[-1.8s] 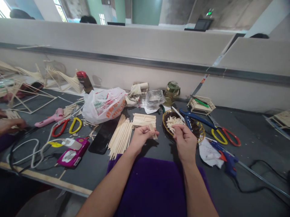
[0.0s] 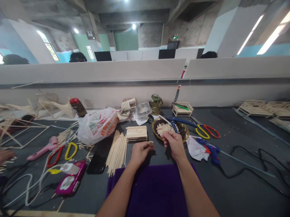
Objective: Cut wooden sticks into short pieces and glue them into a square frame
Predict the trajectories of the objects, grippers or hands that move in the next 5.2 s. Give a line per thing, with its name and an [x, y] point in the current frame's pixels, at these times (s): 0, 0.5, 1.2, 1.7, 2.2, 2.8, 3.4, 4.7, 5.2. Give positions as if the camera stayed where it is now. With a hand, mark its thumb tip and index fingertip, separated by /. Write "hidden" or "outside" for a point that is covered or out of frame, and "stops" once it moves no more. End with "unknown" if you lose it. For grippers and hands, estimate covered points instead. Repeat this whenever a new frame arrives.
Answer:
right hand: [163, 132]/[163, 139] [151, 140]/[153, 145] [161, 138]/[162, 147] [168, 134]/[169, 144] [149, 143]/[147, 141] [151, 143]/[150, 143] [153, 141]/[153, 142] [156, 147]/[158, 148] [159, 144]/[161, 145]

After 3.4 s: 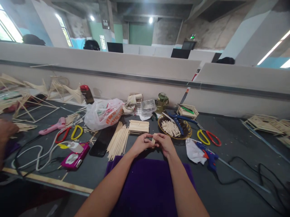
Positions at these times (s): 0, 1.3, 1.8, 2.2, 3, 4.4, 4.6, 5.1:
bunch of short wooden sticks: [154, 140] [153, 144] [155, 140] [155, 137] [155, 130] [150, 143] stops
left hand: [155, 145]/[154, 138] [151, 145]/[150, 143] [148, 143]/[149, 142] [147, 141]/[148, 141] [133, 127]/[134, 126] [147, 144]/[148, 143] [147, 143]/[147, 142] [143, 140]/[147, 141]
right hand: [154, 136]/[153, 137] [156, 142]/[157, 144] [159, 139]/[160, 141] [159, 137]/[160, 139] [161, 131]/[160, 132] [154, 132]/[153, 132] [150, 122]/[149, 122] [141, 122]/[138, 122]

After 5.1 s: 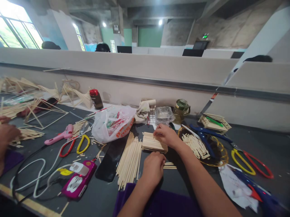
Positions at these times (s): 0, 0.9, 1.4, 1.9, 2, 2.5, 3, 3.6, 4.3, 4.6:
right hand: [157, 136]/[155, 136] [168, 139]/[166, 140] [166, 139]/[162, 140] [167, 137]/[164, 137] [169, 133]/[165, 133] [152, 133]/[152, 132] [153, 133]/[153, 132] [158, 137]/[157, 136] [159, 132]/[157, 134] [172, 138]/[168, 137]

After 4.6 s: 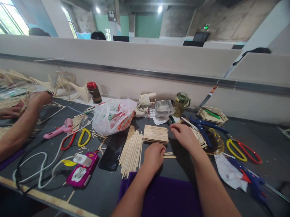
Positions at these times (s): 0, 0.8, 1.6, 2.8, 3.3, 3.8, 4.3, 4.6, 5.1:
bunch of short wooden sticks: [169, 156] [169, 156] [169, 156] [169, 156] [169, 156] [169, 156] [170, 156] [171, 159] [182, 161]
left hand: [163, 151]/[166, 153] [163, 151]/[165, 152] [162, 148]/[164, 149] [162, 151]/[164, 150] [162, 152]/[164, 150] [164, 153]/[165, 152] [166, 154]/[165, 154] [161, 153]/[162, 154] [178, 159]/[180, 160]
right hand: [172, 130]/[168, 129] [170, 134]/[165, 131] [164, 135]/[161, 135] [163, 136]/[163, 137] [163, 135]/[160, 132] [181, 146]/[181, 147] [176, 158]/[175, 158] [180, 159]/[179, 161] [190, 159]/[189, 161]

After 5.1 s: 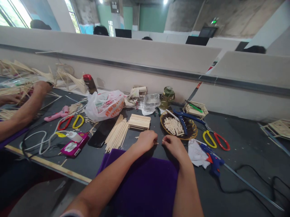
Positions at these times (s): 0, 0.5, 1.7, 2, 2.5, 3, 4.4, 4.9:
right hand: [164, 142]/[163, 144] [160, 140]/[159, 141] [158, 139]/[160, 143] [159, 140]/[160, 144] [161, 141]/[161, 144] [160, 143]/[160, 147] [160, 141]/[161, 146] [164, 145]/[165, 148]

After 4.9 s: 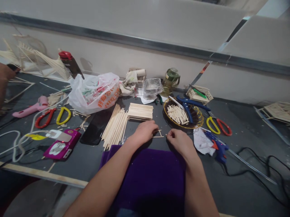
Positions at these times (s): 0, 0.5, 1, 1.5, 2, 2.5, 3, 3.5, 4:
bunch of short wooden sticks: [159, 134] [158, 134] [151, 135] [149, 134] [149, 135] [151, 136] [151, 134] [153, 132] [153, 131]
left hand: [155, 131]/[157, 133] [153, 130]/[157, 132] [145, 130]/[152, 131] [146, 130]/[152, 131] [146, 130]/[153, 131] [146, 130]/[153, 131] stops
right hand: [169, 136]/[169, 139] [171, 135]/[171, 138] [153, 130]/[153, 134] [152, 131]/[152, 135] [151, 133]/[152, 137] [155, 132]/[156, 136] [153, 140]/[153, 139] [153, 138]/[153, 137] [152, 138]/[150, 134]

